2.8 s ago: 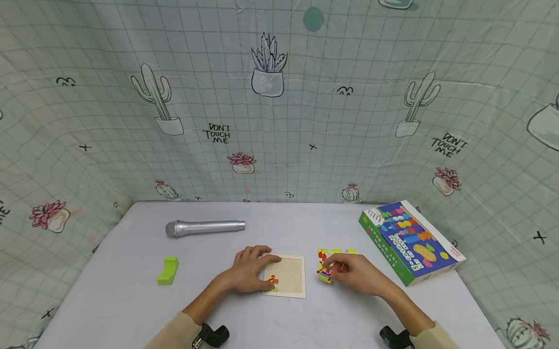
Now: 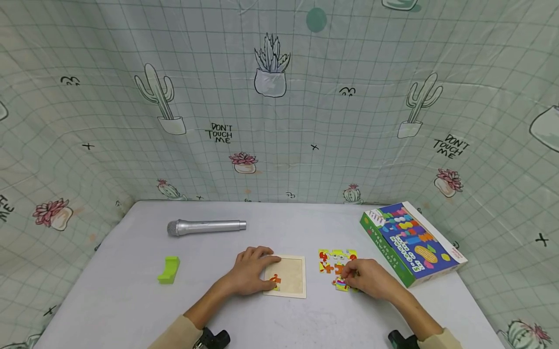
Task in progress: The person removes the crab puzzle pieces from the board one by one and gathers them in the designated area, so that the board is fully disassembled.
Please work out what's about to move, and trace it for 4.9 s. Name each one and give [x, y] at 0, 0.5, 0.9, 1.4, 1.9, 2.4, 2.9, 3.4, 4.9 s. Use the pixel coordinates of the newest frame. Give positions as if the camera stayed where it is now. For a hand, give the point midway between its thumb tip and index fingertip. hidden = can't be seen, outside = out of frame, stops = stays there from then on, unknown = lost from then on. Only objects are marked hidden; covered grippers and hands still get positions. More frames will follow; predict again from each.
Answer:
yellow and orange puzzle piece: [275, 282] [275, 282] [275, 282] [275, 282] [275, 282] [273, 284] [273, 284] [288, 281] hidden
right hand: [344, 278] [345, 277] [343, 281] [342, 280] [298, 277] [278, 281] [278, 276] [291, 270] unknown

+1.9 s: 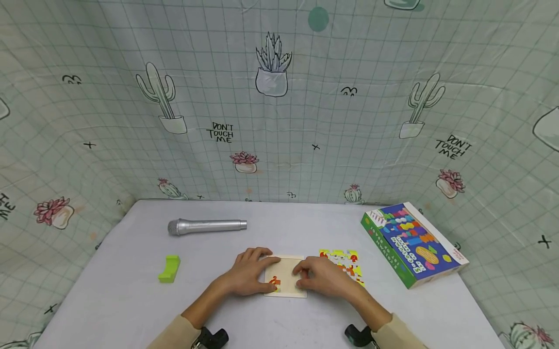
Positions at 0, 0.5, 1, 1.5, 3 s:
yellow and orange puzzle piece: [275, 283] [274, 284] [274, 284] [288, 281] hidden
right hand: [298, 277] [279, 281] [278, 276] [292, 270] unknown

